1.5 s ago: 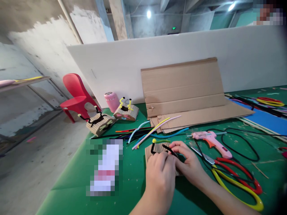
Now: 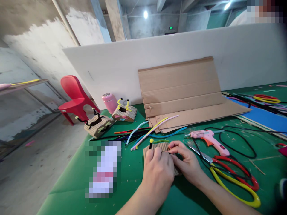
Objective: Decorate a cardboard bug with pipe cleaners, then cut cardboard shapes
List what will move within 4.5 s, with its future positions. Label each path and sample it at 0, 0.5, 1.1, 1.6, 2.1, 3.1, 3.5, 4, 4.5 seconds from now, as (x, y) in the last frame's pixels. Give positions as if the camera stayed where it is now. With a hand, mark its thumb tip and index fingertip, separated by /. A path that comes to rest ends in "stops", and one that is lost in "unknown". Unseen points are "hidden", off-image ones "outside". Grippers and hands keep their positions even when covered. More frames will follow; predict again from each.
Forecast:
corrugated cardboard bug with black antennae: (160, 158) (161, 158) (160, 161) (161, 161) (163, 161) (165, 162) (164, 162) (160, 162) (160, 162)
left hand: (169, 159)/(168, 164) (162, 160)/(164, 157) (163, 179)/(165, 172) (154, 163)/(158, 154) (155, 162)/(160, 156) (169, 153)/(171, 156) (159, 161)/(163, 152) (166, 165)/(170, 165) (169, 171)/(171, 163)
right hand: (170, 155)/(168, 157) (169, 155)/(167, 156) (171, 159)/(169, 148) (172, 158)/(170, 153) (175, 154)/(172, 156) (167, 154)/(167, 160) (174, 147)/(168, 150) (173, 158)/(170, 156) (169, 156)/(168, 160)

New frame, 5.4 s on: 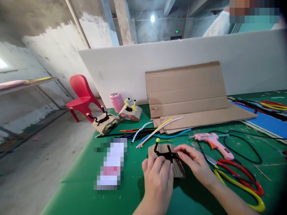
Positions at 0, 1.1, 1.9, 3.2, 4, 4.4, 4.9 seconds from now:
left hand: (169, 164)/(172, 163) (171, 150)/(172, 151) (171, 157)/(172, 154) (170, 155)/(173, 162) (170, 155)/(172, 156) (171, 169)/(176, 169) (169, 164)/(171, 163)
right hand: (180, 153)/(175, 153) (172, 150)/(175, 157) (181, 148)/(177, 145) (176, 154)/(175, 159) (177, 154)/(173, 153) (178, 166)/(175, 142) (182, 155)/(178, 145)

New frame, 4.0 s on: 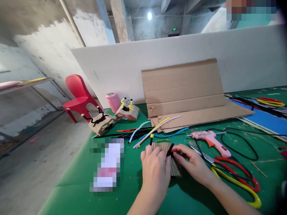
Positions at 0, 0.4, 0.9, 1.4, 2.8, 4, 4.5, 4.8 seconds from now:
left hand: (167, 155)/(169, 156) (168, 170)/(172, 169) (165, 164)/(168, 163) (166, 153)/(169, 150) (168, 155)/(175, 156) (165, 153)/(170, 157) (169, 155)/(171, 158) (167, 157)/(170, 152)
right hand: (174, 154)/(170, 153) (175, 166)/(172, 141) (179, 155)/(175, 144) (171, 146)/(170, 150) (176, 150)/(176, 153) (173, 148)/(174, 153) (173, 148)/(176, 155) (177, 146)/(174, 148)

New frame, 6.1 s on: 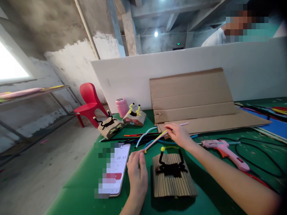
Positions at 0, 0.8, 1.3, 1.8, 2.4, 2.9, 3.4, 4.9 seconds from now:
long yellow pipe cleaner: (161, 135) (162, 125) (188, 132) (200, 162) (213, 162) (216, 160) (226, 156) (200, 145)
left hand: (143, 155)/(147, 152) (142, 154)/(144, 150) (152, 161)/(152, 149) (176, 188)/(174, 179) (180, 190)/(186, 201) unknown
right hand: (167, 130)/(164, 129) (169, 122)/(165, 122) (197, 132)/(190, 130) (214, 160)/(204, 154) (197, 191)/(185, 181) (195, 194)/(197, 202) (203, 191)/(205, 199) (186, 147)/(184, 150)

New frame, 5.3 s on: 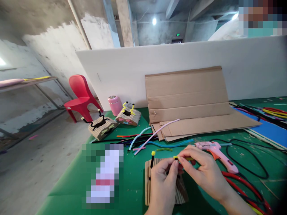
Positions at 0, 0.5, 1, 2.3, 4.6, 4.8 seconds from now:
long yellow pipe cleaner: (195, 161) (195, 162) (195, 162) (222, 171) (215, 175) (215, 174)
pink hot glue gun: (216, 150) (216, 150) (216, 150) (216, 150) hidden (224, 152)
left hand: (180, 161)/(184, 162) (180, 162)/(180, 162) (180, 163)/(180, 163) (177, 163)/(179, 167) stops

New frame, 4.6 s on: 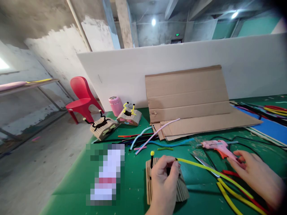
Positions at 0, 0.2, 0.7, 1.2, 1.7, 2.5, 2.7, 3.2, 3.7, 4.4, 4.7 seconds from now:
long yellow pipe cleaner: (215, 172) (215, 171) (216, 184) (224, 183) (228, 181) (227, 179) (227, 178) (227, 179) (225, 179) (208, 113) (231, 135)
left hand: (178, 163)/(179, 164) (177, 162)/(178, 163) (177, 161)/(177, 162) (180, 163)/(179, 162) (181, 162)/(181, 161) (181, 162)/(181, 162) (182, 162)/(182, 163) (180, 161)/(180, 158) (180, 161)/(179, 160) (185, 164)/(189, 168) (181, 161)/(182, 163)

